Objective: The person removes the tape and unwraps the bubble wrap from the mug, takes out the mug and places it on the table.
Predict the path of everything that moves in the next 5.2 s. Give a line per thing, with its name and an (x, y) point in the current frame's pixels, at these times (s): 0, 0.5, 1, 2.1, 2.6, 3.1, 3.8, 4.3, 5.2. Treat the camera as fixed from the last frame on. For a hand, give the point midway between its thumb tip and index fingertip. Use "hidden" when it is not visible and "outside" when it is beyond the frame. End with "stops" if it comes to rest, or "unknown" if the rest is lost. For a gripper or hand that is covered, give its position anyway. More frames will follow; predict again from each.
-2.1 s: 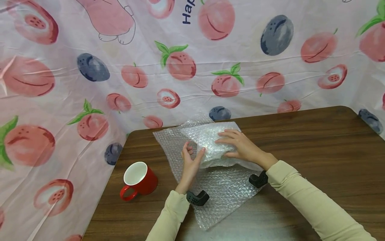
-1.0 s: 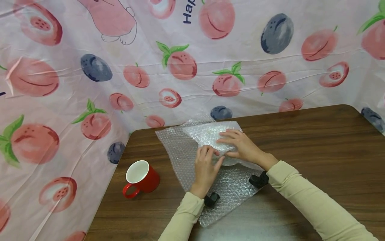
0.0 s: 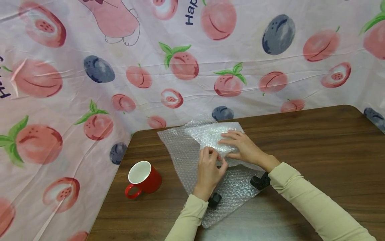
left hand: (214, 159) (214, 160) (214, 160) (212, 159) (210, 160) (209, 160) (206, 161) (207, 161) (205, 151)

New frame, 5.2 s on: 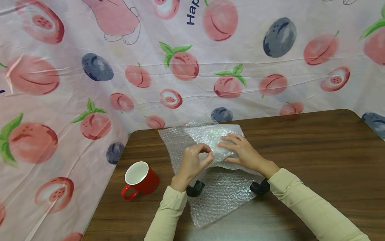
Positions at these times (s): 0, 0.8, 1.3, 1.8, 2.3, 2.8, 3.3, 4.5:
left hand: (203, 153) (206, 157) (200, 158) (200, 161) (208, 155) (215, 151) (216, 152) unknown
right hand: (215, 153) (212, 148) (213, 147) (214, 140) (216, 135) (217, 131) (219, 125) (218, 103)

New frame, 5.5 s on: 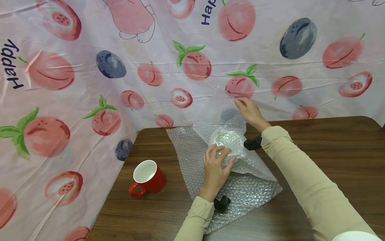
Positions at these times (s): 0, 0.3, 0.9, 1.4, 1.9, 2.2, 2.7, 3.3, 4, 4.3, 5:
left hand: (226, 154) (225, 155) (224, 155) (225, 155) (226, 154) (227, 158) (226, 160) (224, 158) (220, 154) (216, 152) (211, 149)
right hand: (229, 101) (233, 102) (237, 117) (230, 146) (231, 146) (231, 146) (231, 146) (232, 143) (237, 136) (237, 136) (225, 148)

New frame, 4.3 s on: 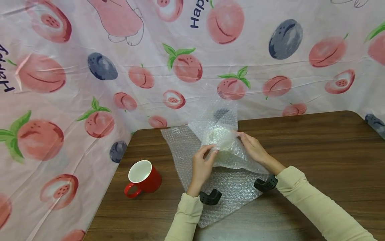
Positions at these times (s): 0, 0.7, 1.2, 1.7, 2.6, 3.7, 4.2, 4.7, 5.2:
folded clear bubble wrap sheet: (221, 137) (220, 137) (218, 137) (216, 138) (214, 140) stops
left hand: (211, 148) (205, 146) (195, 144) (182, 146) (170, 152) (164, 155) (161, 154) (151, 156) (175, 147)
right hand: (230, 132) (219, 144) stops

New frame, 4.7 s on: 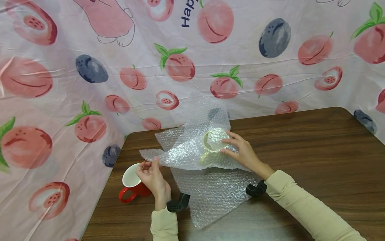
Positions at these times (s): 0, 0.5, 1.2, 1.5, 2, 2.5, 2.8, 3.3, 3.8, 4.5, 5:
left hand: (145, 159) (169, 149) (204, 145) (205, 144) (205, 144) (202, 140) stops

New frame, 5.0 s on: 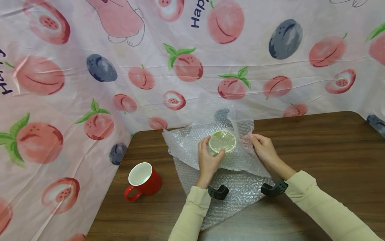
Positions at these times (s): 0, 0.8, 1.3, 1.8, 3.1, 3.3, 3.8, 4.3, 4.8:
left hand: (210, 142) (210, 142) (210, 142) (209, 143) (209, 143) (210, 143) (209, 144) (210, 143) (211, 131)
right hand: (240, 135) (258, 134) (269, 135) (277, 137) (270, 134) (251, 136) (226, 137) stops

